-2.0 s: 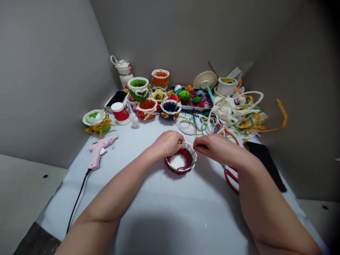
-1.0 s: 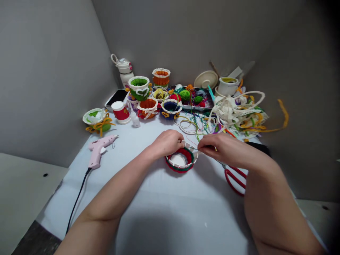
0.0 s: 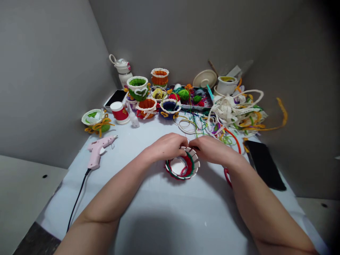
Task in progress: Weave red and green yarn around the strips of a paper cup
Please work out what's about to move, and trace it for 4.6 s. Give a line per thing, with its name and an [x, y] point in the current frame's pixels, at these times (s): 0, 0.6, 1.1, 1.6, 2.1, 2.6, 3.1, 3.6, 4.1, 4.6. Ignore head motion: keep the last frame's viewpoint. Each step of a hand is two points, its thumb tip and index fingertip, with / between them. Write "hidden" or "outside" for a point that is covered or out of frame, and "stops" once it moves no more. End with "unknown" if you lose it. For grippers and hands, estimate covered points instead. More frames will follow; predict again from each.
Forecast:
dark green yarn strand: [195, 136] [195, 136] [196, 147] [193, 149] [198, 142] [195, 137] [196, 145] [192, 146] [194, 150] [198, 150]
left hand: [184, 152]/[186, 151] [184, 149]/[184, 149] [183, 145]/[181, 148] [182, 145]/[181, 148] [179, 146]/[180, 148] [185, 150]/[188, 149] [187, 146]/[184, 149] [184, 143]/[180, 147] stops
right hand: [193, 151]/[191, 154] [195, 149]/[195, 153] [198, 147]/[198, 152] [196, 150]/[194, 155] [201, 154]/[199, 158] [197, 151]/[195, 154] [199, 148]/[199, 152] [196, 147]/[194, 152] [196, 151]/[195, 155] [201, 150]/[200, 155]

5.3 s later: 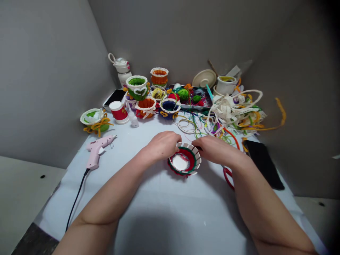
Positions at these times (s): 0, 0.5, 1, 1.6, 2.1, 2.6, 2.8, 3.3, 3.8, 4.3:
dark green yarn strand: [196, 138] [195, 135] [194, 146] [191, 148] [196, 147] [195, 137] [195, 137] [197, 147] [196, 151] [196, 138]
left hand: [176, 147]/[179, 147] [185, 150]/[185, 153] [183, 145]/[179, 149] [181, 144]/[178, 148] [181, 144]/[178, 148] [184, 150]/[186, 149] [185, 150]/[184, 152] [183, 144]/[180, 148] [182, 145]/[179, 148] [177, 149]/[180, 148]

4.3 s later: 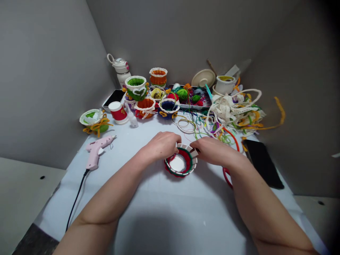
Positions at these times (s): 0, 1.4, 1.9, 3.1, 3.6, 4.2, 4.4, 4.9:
dark green yarn strand: [195, 138] [186, 147] [195, 149] [194, 146] [191, 145] [190, 149] [195, 148] [196, 147]
left hand: [177, 149]/[179, 148] [178, 141]/[176, 146] [177, 142]/[175, 146] [182, 145]/[180, 147] [180, 144]/[177, 148] stops
right hand: [197, 154]/[196, 157] [191, 148]/[191, 154] [198, 150]/[197, 156] [196, 147]/[195, 152] [195, 146]/[193, 151] [193, 151]/[193, 156] [198, 150]/[197, 154] [200, 153]/[200, 158]

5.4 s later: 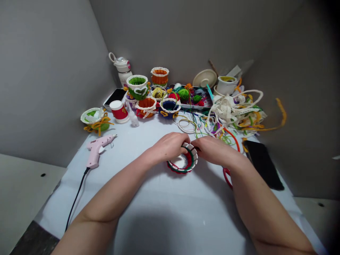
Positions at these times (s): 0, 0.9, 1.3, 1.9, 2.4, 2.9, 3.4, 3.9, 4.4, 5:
paper cup woven with red and green yarn: [182, 158] [176, 154] [176, 155] [178, 154] [180, 158] [181, 159] [179, 158] [179, 157] [181, 156] [178, 154]
dark green yarn strand: [196, 137] [189, 143] [184, 144] [195, 146] [194, 135] [190, 141] [192, 144] [195, 148] [196, 146] [196, 136]
left hand: [184, 148]/[188, 145] [179, 140]/[174, 145] [177, 141]/[174, 145] [177, 141]/[174, 145] [179, 145]/[183, 145] [182, 145]/[182, 147] [181, 143]/[179, 146] [180, 143]/[178, 147] [181, 142]/[178, 146] [183, 140]/[180, 139]
right hand: [196, 151]/[196, 154] [193, 143]/[192, 148] [187, 146]/[187, 150] [197, 150]/[197, 155] [194, 148]/[196, 152] [194, 147]/[194, 152] [195, 145]/[194, 150] [199, 149]/[198, 154] [200, 152]/[200, 157] [195, 148]/[194, 153]

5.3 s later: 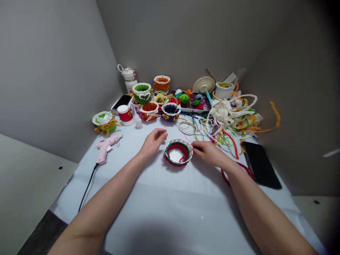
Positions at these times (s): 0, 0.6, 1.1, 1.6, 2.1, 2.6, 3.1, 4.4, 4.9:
left hand: [167, 133]/[167, 132] [183, 166]/[179, 143] [170, 162]/[170, 138] [158, 143]/[158, 137] [178, 143]/[180, 138] [175, 141]/[175, 141] [186, 144]/[190, 140] [187, 145]/[186, 146] [187, 145]/[186, 148]
right hand: [192, 149]/[192, 154] [188, 164]/[183, 152] [188, 162]/[185, 151] [189, 162]/[187, 155] [190, 161]/[184, 150] [199, 149]/[196, 150] [195, 147]/[193, 148] [195, 148]/[192, 149] [198, 148]/[197, 151]

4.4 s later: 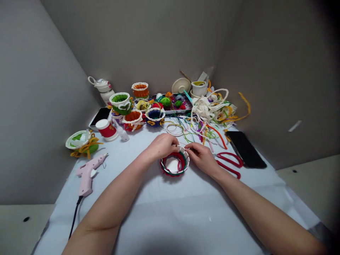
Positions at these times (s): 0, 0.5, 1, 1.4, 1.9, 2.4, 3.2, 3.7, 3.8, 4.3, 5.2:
paper cup woven with red and green yarn: [175, 162] [175, 161] [176, 163] [177, 162] [178, 166] [178, 165] [179, 165] [181, 165] stops
dark green yarn strand: [185, 146] [187, 148] [183, 151] [192, 153] [189, 145] [189, 150] [192, 152] [192, 149] [192, 148] [189, 149] [195, 153]
left hand: [178, 149]/[177, 150] [178, 148]/[178, 151] [177, 149]/[176, 153] [178, 148]/[175, 153] [182, 155]/[185, 153] [179, 150]/[178, 154] [179, 149]/[177, 154] [176, 150]/[176, 154] [176, 151]/[177, 154] [182, 151]/[181, 154] [181, 149]/[179, 153]
right hand: [186, 149]/[184, 151] [189, 149]/[189, 152] [183, 152]/[186, 155] [194, 154]/[194, 157] [185, 155]/[185, 159] [191, 153]/[189, 156] [193, 153]/[194, 156] [193, 154]/[191, 157] [191, 154]/[189, 157] [189, 153]/[188, 157] [197, 153]/[197, 157]

